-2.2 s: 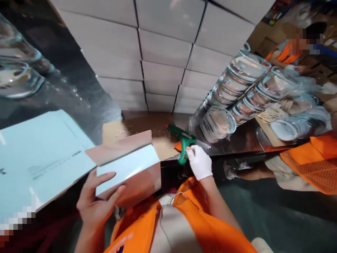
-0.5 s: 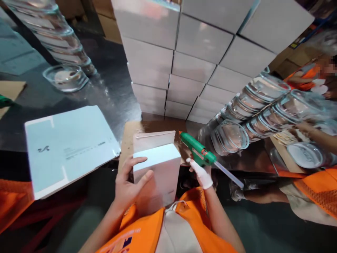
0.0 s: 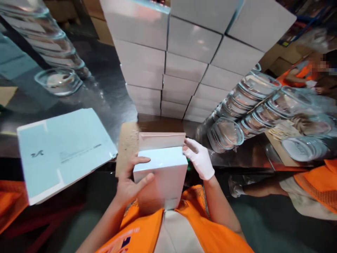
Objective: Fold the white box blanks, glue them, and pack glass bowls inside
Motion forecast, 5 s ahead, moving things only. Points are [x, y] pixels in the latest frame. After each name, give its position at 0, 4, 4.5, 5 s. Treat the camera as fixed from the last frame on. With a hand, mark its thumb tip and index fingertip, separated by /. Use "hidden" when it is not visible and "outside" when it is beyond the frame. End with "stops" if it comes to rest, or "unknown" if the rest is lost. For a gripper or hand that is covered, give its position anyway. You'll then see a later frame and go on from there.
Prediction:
white cardboard box: [161, 174] hidden hidden [155, 147]
wrapped glass bowl: [226, 134] hidden [167, 149] [157, 148]

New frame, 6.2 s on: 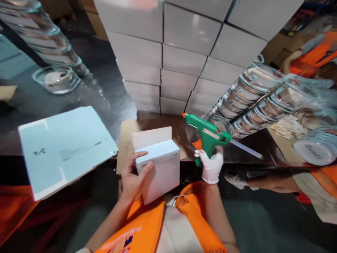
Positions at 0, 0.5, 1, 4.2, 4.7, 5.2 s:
white cardboard box: [158, 167] [154, 165] [128, 171] hidden outside outside
green hot glue gun: [207, 134] [201, 143] [195, 152] [189, 143] stops
stack of white boxes: [184, 60] [184, 60] [184, 60] hidden [179, 41] [183, 32]
left hand: [150, 162]/[145, 156] [165, 162]/[161, 155] [153, 163]/[150, 157] unknown

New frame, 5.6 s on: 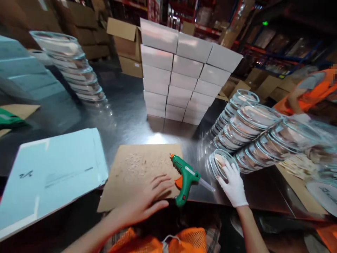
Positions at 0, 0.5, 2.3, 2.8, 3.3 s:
stack of glass bowls: [243, 130] [243, 130] hidden [92, 94] [68, 122]
stack of glass bowls: [232, 111] [232, 111] [230, 124] [198, 114] [161, 103]
left hand: [167, 202]/[176, 186] [126, 200]/[130, 185] unknown
right hand: [219, 175]/[220, 166] [247, 159]/[248, 148] [242, 108]/[244, 109] unknown

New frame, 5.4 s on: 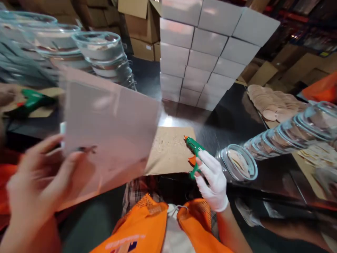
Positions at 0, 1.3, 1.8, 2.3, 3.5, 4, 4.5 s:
green hot glue gun: [195, 150] [195, 150] [195, 150] [195, 150] [240, 170] [221, 168] [207, 166]
white cardboard box: [105, 137] [160, 205] [184, 182] [176, 183] [177, 179] [182, 174] [166, 180]
left hand: [84, 162]/[68, 133] [148, 226]/[159, 184] [159, 200]/[159, 181] unknown
right hand: [197, 173]/[195, 160] [187, 225]/[170, 222] [194, 213]/[206, 171] [193, 187]/[196, 173] [209, 177]/[208, 172] unknown

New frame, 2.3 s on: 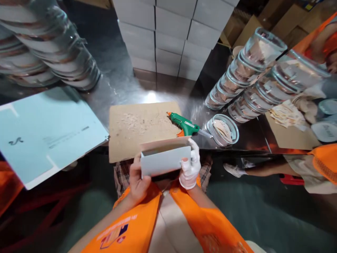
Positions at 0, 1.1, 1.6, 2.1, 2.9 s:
green hot glue gun: [184, 125] [226, 135] [207, 137] [195, 137] [184, 126]
white cardboard box: [165, 158] [166, 154] [170, 149] [155, 157] [161, 166]
right hand: [182, 159]/[184, 145] [197, 147]/[196, 143] unknown

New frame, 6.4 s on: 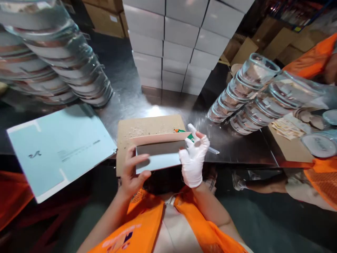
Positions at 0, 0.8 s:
green hot glue gun: [185, 135] [220, 139]
white cardboard box: [161, 155] [167, 167]
left hand: [150, 170]/[146, 156] [159, 162]/[157, 154]
right hand: [181, 146]/[194, 131] [202, 154]/[208, 148]

